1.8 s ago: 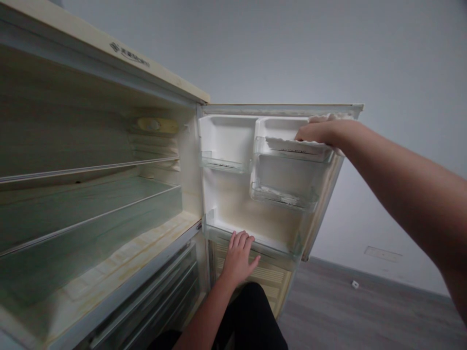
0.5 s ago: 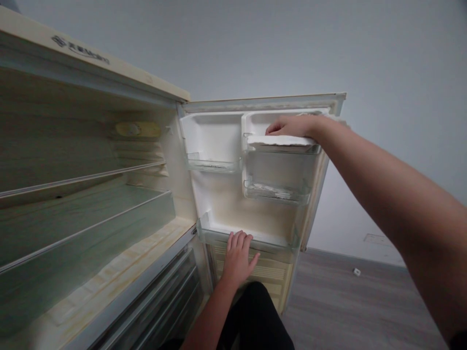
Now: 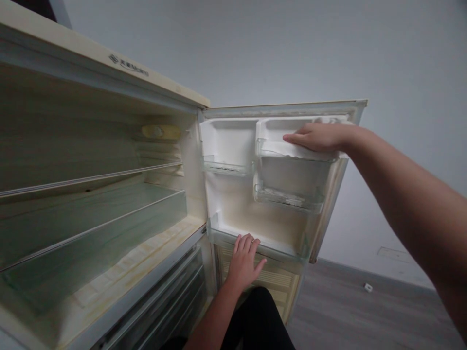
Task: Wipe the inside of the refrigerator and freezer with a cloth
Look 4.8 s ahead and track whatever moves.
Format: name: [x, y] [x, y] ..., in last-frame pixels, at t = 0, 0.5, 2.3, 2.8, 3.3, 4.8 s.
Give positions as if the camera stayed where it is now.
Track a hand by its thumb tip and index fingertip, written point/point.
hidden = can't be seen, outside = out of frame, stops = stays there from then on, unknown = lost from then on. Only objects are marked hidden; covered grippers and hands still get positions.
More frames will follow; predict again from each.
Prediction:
white cleaning cloth: [306, 149] [303, 141] [333, 160] [276, 179] hidden [277, 179]
right hand: [283, 139]/[293, 146] [286, 134]/[277, 144] [309, 158]/[303, 149] [259, 198]/[261, 190] unknown

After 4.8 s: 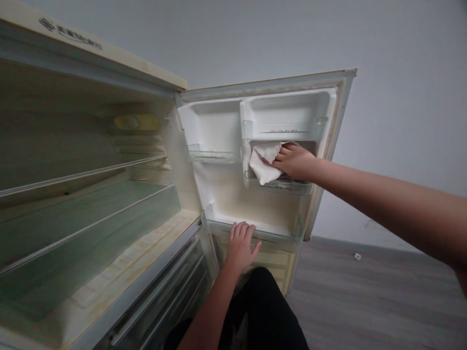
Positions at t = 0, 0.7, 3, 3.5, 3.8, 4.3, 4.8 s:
white cleaning cloth: [267, 163] [280, 170] hidden hidden hidden [210, 181] [227, 207]
white refrigerator door with clear shelves: [259, 163] [259, 164] [259, 160] [261, 161] [263, 162] [266, 162] [268, 164]
right hand: [280, 168]/[272, 166] [290, 166]/[299, 166] unknown

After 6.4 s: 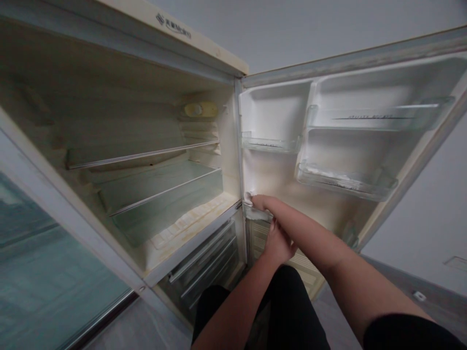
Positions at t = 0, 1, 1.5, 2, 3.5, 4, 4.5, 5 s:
white cleaning cloth: hidden [305, 203] [309, 216] [258, 203] [253, 214] [308, 236] [266, 220] [246, 207]

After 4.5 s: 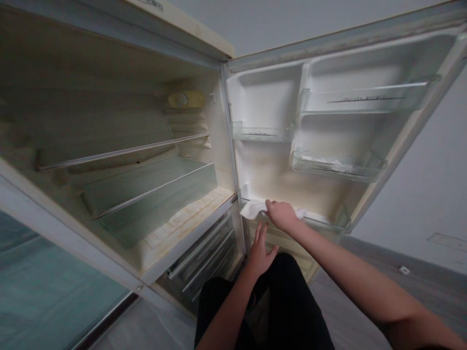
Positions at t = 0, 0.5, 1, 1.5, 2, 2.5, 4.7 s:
white cleaning cloth: [261, 210] [241, 199] [259, 207] [298, 213] [320, 219] [322, 209] [246, 224]
left hand: [275, 247]/[267, 225] [265, 254]/[259, 236] [266, 250]/[265, 238] [278, 223]/[274, 205] [280, 221]/[278, 201] [285, 216]/[281, 197] [281, 223]/[272, 203]
right hand: [266, 210]/[269, 207] [239, 197]/[238, 196] [258, 208]/[254, 200] [297, 218]/[293, 208] [326, 227]/[325, 210] [326, 213]/[325, 196] [270, 223]/[260, 219]

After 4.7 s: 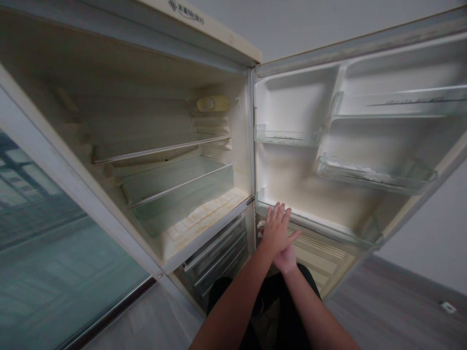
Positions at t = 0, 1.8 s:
white cleaning cloth: [261, 227] [182, 219]
white refrigerator door with clear shelves: [347, 151] [283, 158]
left hand: [298, 230]/[290, 209] [159, 250]/[119, 248]
right hand: [286, 229]/[275, 223] [183, 237]/[180, 232]

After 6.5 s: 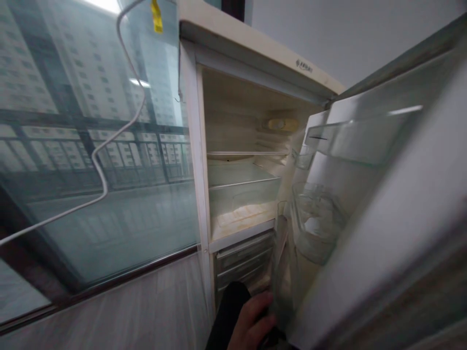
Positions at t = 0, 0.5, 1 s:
white refrigerator door with clear shelves: [350, 199] [275, 165] hidden
left hand: outside/[268, 319] [245, 321]/[226, 270] unknown

